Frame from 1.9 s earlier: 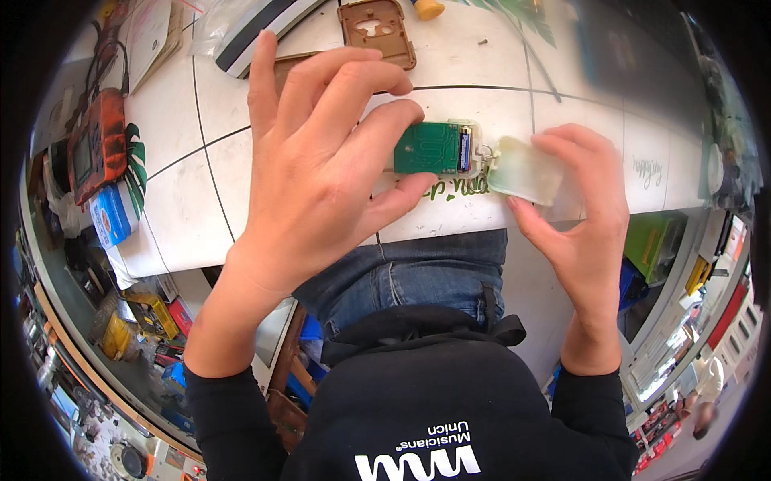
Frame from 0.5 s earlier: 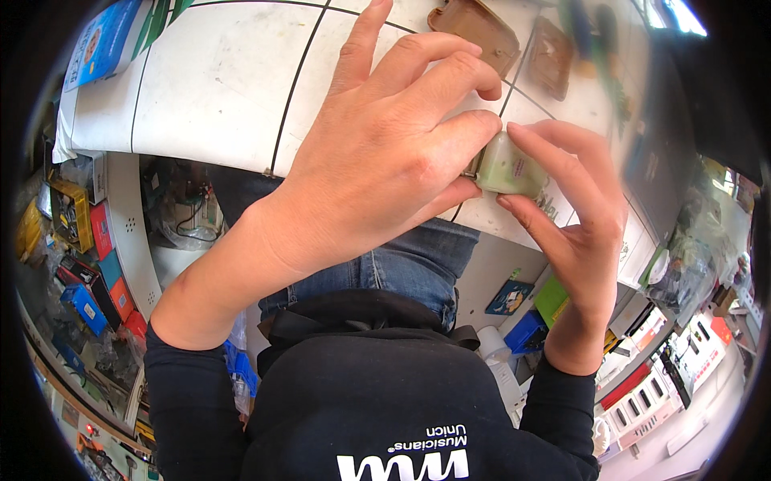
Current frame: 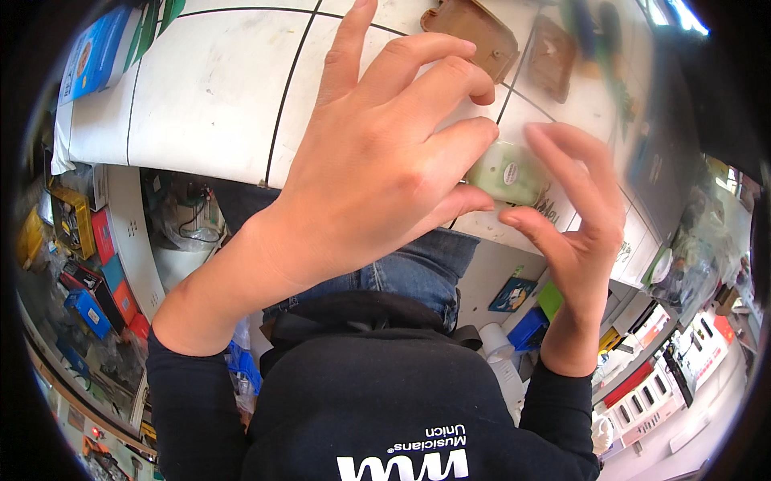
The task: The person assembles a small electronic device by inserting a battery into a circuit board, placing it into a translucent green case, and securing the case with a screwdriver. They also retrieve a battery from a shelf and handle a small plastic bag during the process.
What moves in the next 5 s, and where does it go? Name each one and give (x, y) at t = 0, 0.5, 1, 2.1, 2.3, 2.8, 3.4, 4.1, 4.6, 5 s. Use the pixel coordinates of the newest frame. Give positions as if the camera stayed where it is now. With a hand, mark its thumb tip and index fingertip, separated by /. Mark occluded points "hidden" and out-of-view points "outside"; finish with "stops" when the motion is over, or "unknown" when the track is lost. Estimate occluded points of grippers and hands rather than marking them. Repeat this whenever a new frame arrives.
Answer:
green remote body with circuit board: (492, 176) (507, 193) (559, 215) (629, 160) (633, 164) (627, 164) (611, 152) (607, 164) (601, 165) (567, 107)
translucent green back cover: (508, 173) (510, 186) (560, 216) (626, 172) (629, 174) (622, 178) hidden hidden hidden hidden
left hand: (453, 188)/(483, 132) (456, 192)/(492, 158) (531, 212)/(559, 186) (636, 194)/(670, 100) (618, 192)/(662, 65) (626, 186)/(638, 99) (612, 151)/(605, 123) (611, 186)/(605, 156) (608, 162)/(605, 142) (572, 108)/(572, 85)
right hand: (506, 210)/(526, 139) (513, 212)/(536, 170) (544, 224)/(588, 206) (607, 213)/(603, 161) (610, 220)/(606, 165) (587, 215)/(609, 173) (614, 201)/(644, 182) (612, 207)/(614, 169) (633, 171)/(613, 140) (553, 173)/(583, 119)

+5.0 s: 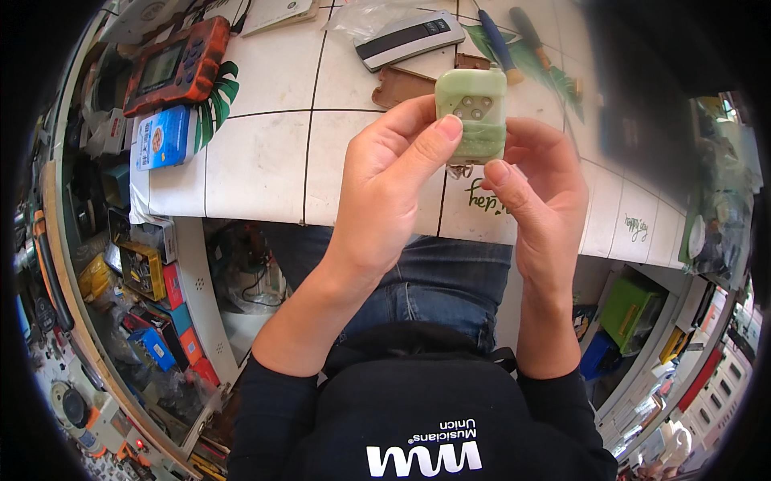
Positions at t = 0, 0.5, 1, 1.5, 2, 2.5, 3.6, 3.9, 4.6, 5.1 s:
green remote body with circuit board: (471, 117) (471, 134) (527, 130) (496, 171) (467, 177) (476, 177) (481, 124) (483, 123) (471, 122) (472, 134)
translucent green back cover: hidden (480, 130) (520, 129) (494, 175) (467, 183) (477, 181) (481, 127) (483, 127) (471, 123) (472, 134)
tiny dark screw: hidden hidden hidden hidden (545, 107) hidden (479, 162) (476, 157) (470, 148) (478, 158)
left hand: (452, 117)/(470, 99) (440, 144)/(479, 103) (515, 169)/(494, 65) (478, 196)/(491, 131) (456, 194)/(464, 158) (472, 174)/(473, 161) (475, 132)/(465, 119) (481, 136)/(466, 119) (458, 119)/(462, 112) (456, 126)/(470, 126)
right hand: (482, 168)/(502, 118) (487, 187)/(521, 153) (551, 161)/(504, 136) (537, 179)/(483, 178) (489, 199)/(495, 170) (563, 151)/(567, 131) (492, 174)/(504, 166) (495, 171)/(505, 166) (554, 132)/(565, 122) (537, 46)/(553, 40)

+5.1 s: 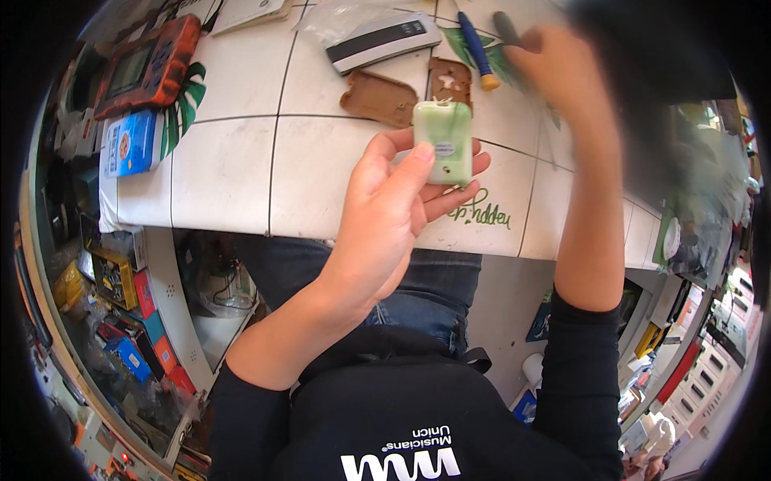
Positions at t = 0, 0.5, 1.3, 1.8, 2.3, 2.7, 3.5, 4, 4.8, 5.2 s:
green remote body with circuit board: (442, 143) (448, 139) (450, 139) (446, 130) (440, 122) (387, 106) (228, 142) (217, 150) stops
translucent green back cover: (442, 143) (448, 139) (450, 139) (447, 132) (442, 126) (390, 110) (234, 145) (223, 154) stops
long screwdriver with dark green and orange handle: (520, 54) (641, 227) (585, 216) (570, 225) (565, 246) (527, 242) (404, 225) (411, 229) (426, 242) (423, 238)
left hand: (425, 135)/(440, 134) (433, 135)/(444, 129) (433, 133)/(445, 133) (439, 137)/(437, 124) (436, 143)/(423, 119) (384, 141)/(362, 114) (241, 177)/(206, 158) (234, 187)/(192, 166) (244, 191)/(177, 159) (248, 189)/(181, 158)
right hand: (515, 50)/(532, 45) (708, 279)/(710, 217) (603, 262)/(604, 260) (638, 276)/(707, 252) (579, 297)/(625, 276) (546, 294)/(585, 267) (430, 275)/(474, 231) (435, 273)/(480, 223) (454, 278)/(490, 242) (455, 266)/(496, 232)

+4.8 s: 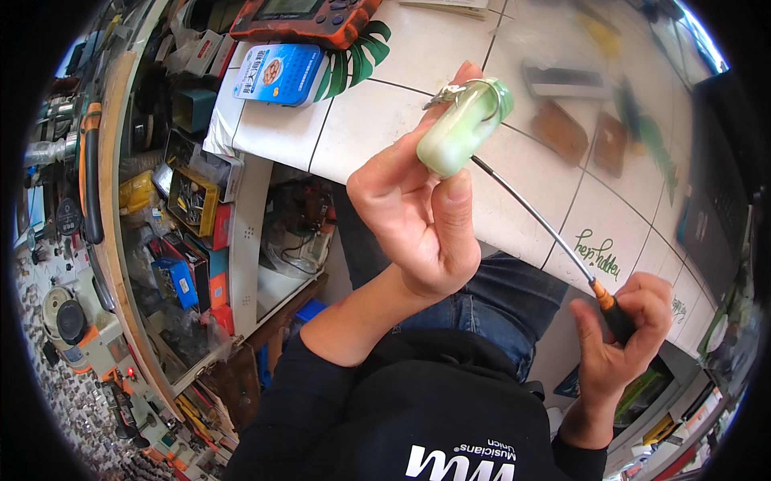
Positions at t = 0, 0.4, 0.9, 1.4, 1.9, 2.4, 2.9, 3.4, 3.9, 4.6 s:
green remote body with circuit board: (464, 125) (463, 123) (464, 119) (477, 128) (475, 132) (438, 95) (525, 107) (529, 156) (514, 162) (520, 139)
translucent green back cover: (470, 131) (470, 129) (470, 125) (483, 134) (480, 138) (438, 95) (525, 107) (528, 158) (517, 167) (521, 142)
long screwdriver with dark green and orange handle: (584, 272) (583, 267) (588, 266) (583, 275) (561, 274) (596, 283) (628, 292) (656, 300) (629, 298) (614, 300)
left hand: (469, 171)/(421, 108) (474, 172)/(422, 110) (467, 169)/(416, 110) (475, 177)/(427, 110) (484, 183)/(431, 126) (436, 104)/(448, 74) (510, 108)/(532, 69) (496, 95)/(569, 117) (503, 84)/(546, 128) (550, 133)/(564, 135)
right hand: (586, 308)/(614, 287) (591, 298)/(620, 280) (586, 311)/(619, 287) (587, 311)/(604, 287) (564, 316)/(571, 272) (564, 293)/(579, 247) (616, 308)/(630, 278) (649, 340)/(671, 307) (635, 343)/(658, 320) (627, 339)/(643, 308)

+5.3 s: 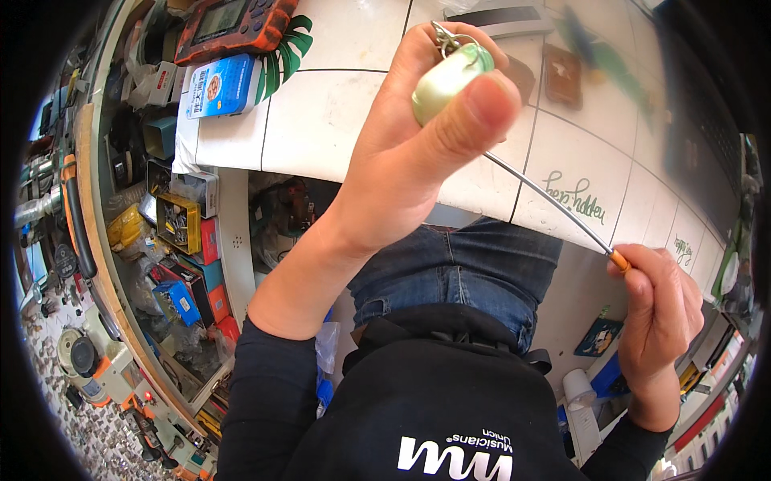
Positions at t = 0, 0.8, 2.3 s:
green remote body with circuit board: (451, 82) (453, 92) (499, 56)
translucent green back cover: (455, 84) (458, 97) (508, 59)
long screwdriver with dark green and orange handle: (600, 243) (633, 250) (629, 219)
left hand: (467, 91)/(516, 60) (445, 42)/(513, 61) (542, 95)/(525, 12)
right hand: (605, 273)/(626, 244) (639, 293)/(666, 264) (642, 266)/(637, 227)

